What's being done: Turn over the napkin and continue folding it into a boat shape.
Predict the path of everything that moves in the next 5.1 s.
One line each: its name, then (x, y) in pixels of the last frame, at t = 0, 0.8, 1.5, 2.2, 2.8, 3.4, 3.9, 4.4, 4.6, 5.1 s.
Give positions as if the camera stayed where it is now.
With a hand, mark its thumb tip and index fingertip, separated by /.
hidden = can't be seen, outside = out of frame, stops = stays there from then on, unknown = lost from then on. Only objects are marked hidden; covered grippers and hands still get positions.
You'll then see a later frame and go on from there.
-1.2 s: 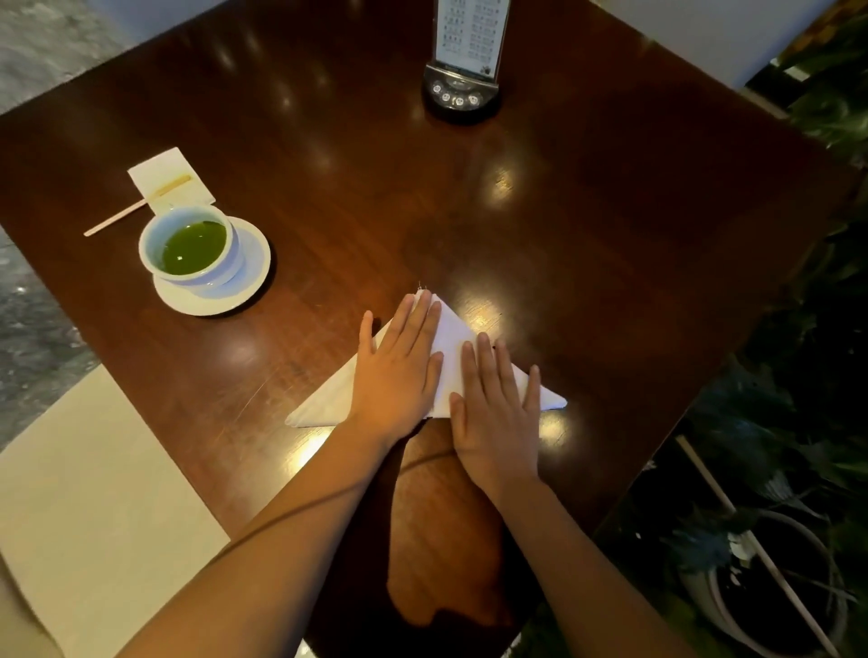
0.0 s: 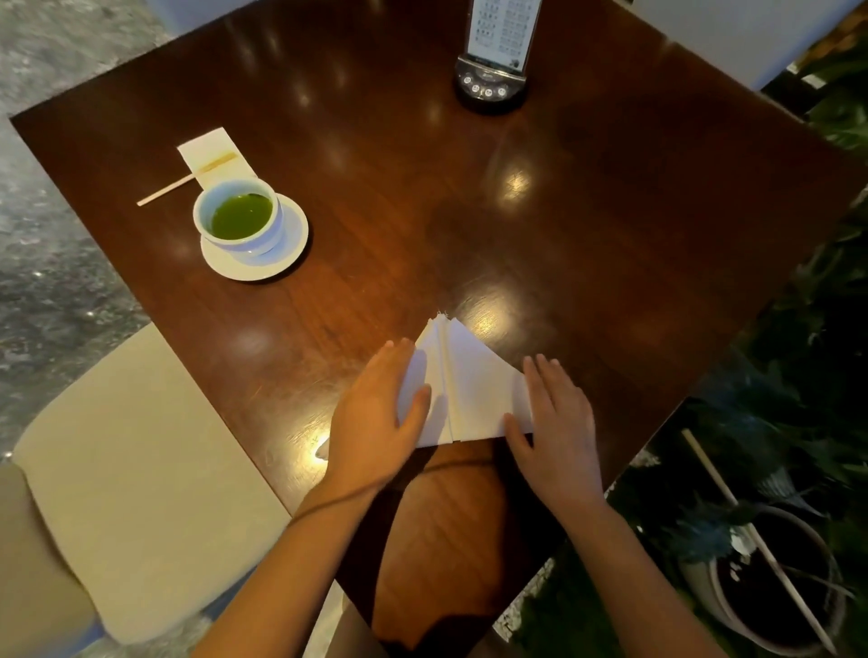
white folded napkin: (450, 393) (461, 391) (432, 383) (425, 393) (416, 395) (429, 397) (432, 410) (439, 433) (430, 439) (353, 375)
left hand: (427, 377)/(412, 342) (428, 308)/(452, 343) (440, 311)/(427, 332) (434, 328)/(426, 320) (417, 425)/(396, 385) (427, 440)/(406, 397) (428, 489)/(428, 435) (446, 512)/(441, 454) (440, 519)/(437, 460) (353, 430)/(362, 393)
right hand: (506, 410)/(527, 359) (577, 374)/(584, 355) (391, 424)/(385, 420) (371, 481)/(360, 463) (417, 391)/(407, 347) (416, 354)/(414, 303) (430, 387)/(418, 337) (467, 480)/(453, 434) (459, 490)/(445, 438) (376, 412)/(376, 372)

